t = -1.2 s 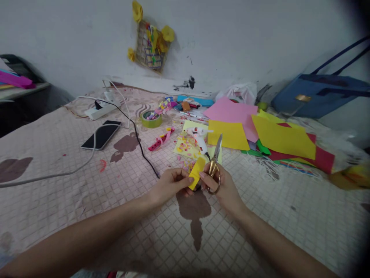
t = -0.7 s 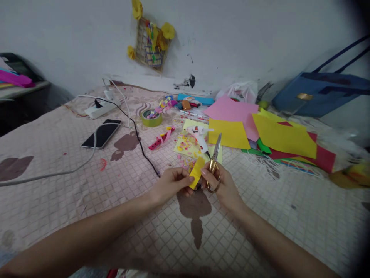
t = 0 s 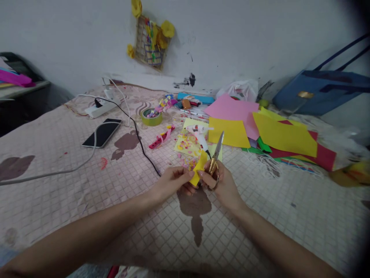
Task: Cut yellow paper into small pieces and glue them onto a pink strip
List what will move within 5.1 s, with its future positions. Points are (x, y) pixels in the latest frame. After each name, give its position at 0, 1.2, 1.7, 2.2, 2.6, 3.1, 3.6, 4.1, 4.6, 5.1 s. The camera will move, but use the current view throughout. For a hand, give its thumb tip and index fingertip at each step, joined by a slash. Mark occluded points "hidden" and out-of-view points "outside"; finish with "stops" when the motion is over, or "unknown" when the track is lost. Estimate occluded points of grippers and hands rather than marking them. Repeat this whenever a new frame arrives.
gold-handled scissors: (214, 159) (216, 159) (215, 160) (212, 161) (215, 160) (215, 159) (212, 163) (202, 178) (201, 175) (200, 175)
small yellow paper strip: (198, 170) (198, 169) (197, 170) (197, 170) (198, 170) (197, 171) (189, 166) (183, 149) (191, 154) (184, 157)
left hand: (197, 174)/(195, 181) (201, 186)/(197, 189) (197, 178)/(194, 184) (199, 177)/(195, 185) (201, 184)/(195, 190) (199, 177)/(192, 183) (190, 164)/(186, 170) (181, 153)/(178, 157) (188, 163)/(185, 165) (185, 159)/(183, 162)
right hand: (199, 171)/(206, 170) (200, 172)/(207, 170) (200, 172)/(205, 171) (197, 176)/(204, 172) (199, 172)/(206, 170) (201, 170)/(206, 170) (208, 168)/(205, 178) (201, 181)/(205, 194) (199, 178)/(200, 191) (197, 177)/(199, 193)

